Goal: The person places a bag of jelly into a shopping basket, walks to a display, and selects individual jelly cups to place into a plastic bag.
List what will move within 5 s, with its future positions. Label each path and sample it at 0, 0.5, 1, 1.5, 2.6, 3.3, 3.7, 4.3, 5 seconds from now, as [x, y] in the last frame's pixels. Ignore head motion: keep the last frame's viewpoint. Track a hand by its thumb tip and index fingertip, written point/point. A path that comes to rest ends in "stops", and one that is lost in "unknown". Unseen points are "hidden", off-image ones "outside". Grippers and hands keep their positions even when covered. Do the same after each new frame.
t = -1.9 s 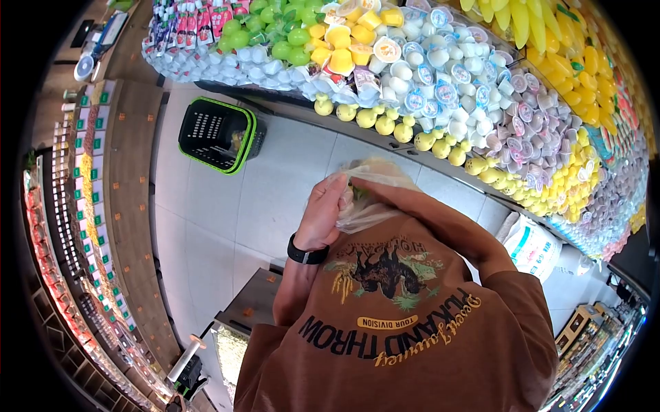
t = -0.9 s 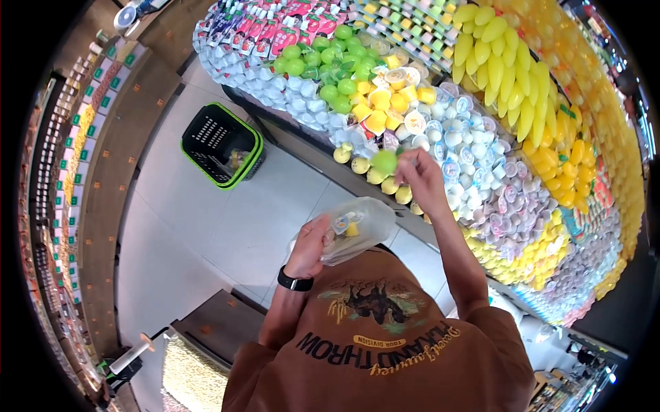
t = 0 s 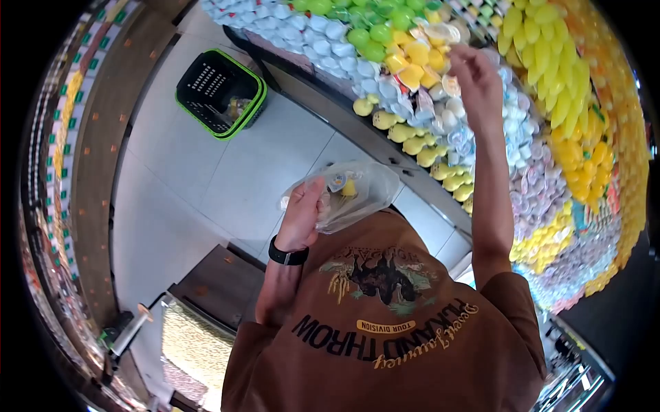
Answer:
clear plastic bag of jelly cups: [351, 195] [392, 202] [404, 207] [401, 208] [421, 266] [472, 338] [491, 340] [519, 321] [528, 314]
white jelly cup with blue lid: [337, 182] [392, 186] [384, 193] [391, 194] [413, 251] [468, 335] [485, 343] [526, 329] [591, 297]
left hand: [318, 179]/[325, 189] [363, 177]/[372, 187] [381, 183]/[393, 188] [381, 180]/[390, 188] [428, 238]/[428, 246] [487, 325]/[482, 329] [504, 328]/[500, 332] [523, 314]/[520, 317] [529, 311]/[526, 317]
right hand: [453, 61]/[451, 52] [394, 199]/[387, 191] [384, 195]/[381, 185] [398, 198]/[384, 188] [412, 259]/[412, 243] [469, 338]/[470, 329] [486, 345]/[486, 339] [526, 331]/[525, 328] [591, 298]/[592, 296]

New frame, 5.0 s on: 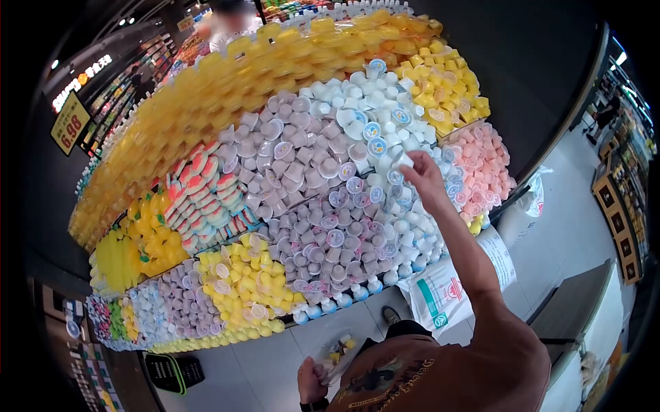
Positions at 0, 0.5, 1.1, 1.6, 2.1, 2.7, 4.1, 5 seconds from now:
clear plastic bag of jelly cups: [338, 353] [352, 357] [333, 367] [338, 374] [341, 372] [348, 361] [346, 366] [335, 397]
white jelly cup with blue lid: [403, 162] [362, 79] hidden hidden hidden hidden hidden hidden
left hand: [311, 359]/[314, 369] [328, 373]/[337, 382] [310, 383]/[320, 382] [311, 383]/[322, 383] [312, 381]/[321, 380] [316, 373]/[323, 381] [320, 380]/[329, 381] outside/[321, 408]
right hand: [401, 166]/[404, 156] [364, 80]/[364, 76] [350, 337]/[345, 338] [337, 369]/[336, 369] [344, 370]/[336, 367] [383, 269]/[380, 256] [360, 341]/[354, 342] [335, 388]/[335, 388]

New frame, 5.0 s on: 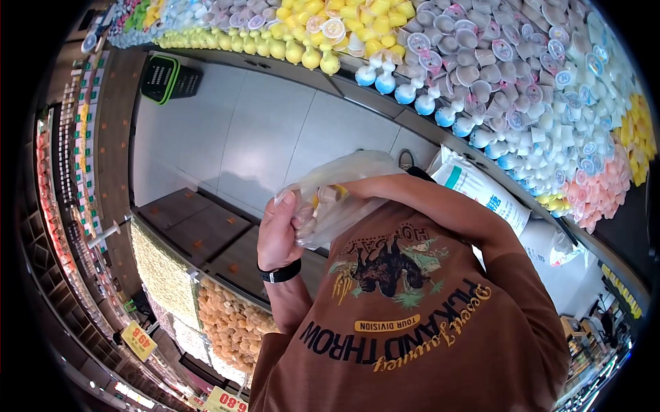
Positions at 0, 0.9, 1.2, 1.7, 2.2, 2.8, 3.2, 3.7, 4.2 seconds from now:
clear plastic bag of jelly cups: [338, 199] [311, 184] [305, 178] [304, 181] [318, 188] [326, 199] [326, 197] [334, 190] [350, 181]
left hand: [284, 193]/[305, 198] [253, 188]/[266, 202] [245, 179]/[261, 187] [243, 182]/[266, 180] [262, 194]/[273, 207] [294, 212]/[314, 210] [290, 192]/[302, 204] [297, 181]/[304, 198] [309, 168]/[318, 180]
right hand: [330, 182]/[326, 181] [320, 190]/[304, 179] [287, 191]/[277, 185] [296, 182]/[294, 178] [328, 184]/[324, 181] [299, 199]/[295, 197] [302, 194]/[302, 190] [320, 196]/[321, 191] [325, 188]/[326, 183]

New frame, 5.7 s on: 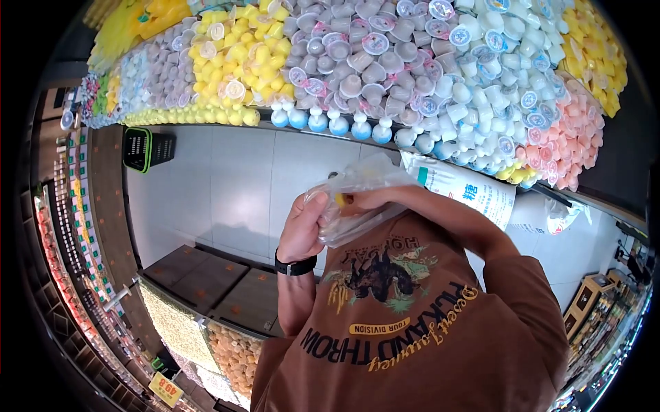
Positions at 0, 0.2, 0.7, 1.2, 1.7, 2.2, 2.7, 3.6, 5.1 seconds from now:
clear plastic bag of jelly cups: [361, 199] [363, 202] [366, 184] [386, 187] [383, 189] [338, 200] [294, 201] [315, 197] [350, 178]
pink jelly cup: hidden hidden [397, 186] [578, 119] [588, 116] hidden hidden hidden hidden
left hand: [320, 193]/[334, 199] [326, 184]/[341, 188] [329, 171]/[343, 173] [329, 179]/[335, 189] [325, 184]/[328, 196] [311, 180]/[320, 195] [268, 196]/[276, 200] [264, 189]/[269, 202] [303, 177]/[304, 199]
right hand: [344, 216]/[347, 205] [352, 202]/[354, 194] [401, 199]/[396, 176] [574, 119]/[581, 115] [592, 115]/[596, 116] [364, 186]/[354, 182] [303, 193]/[303, 185] [295, 208]/[292, 205] unknown

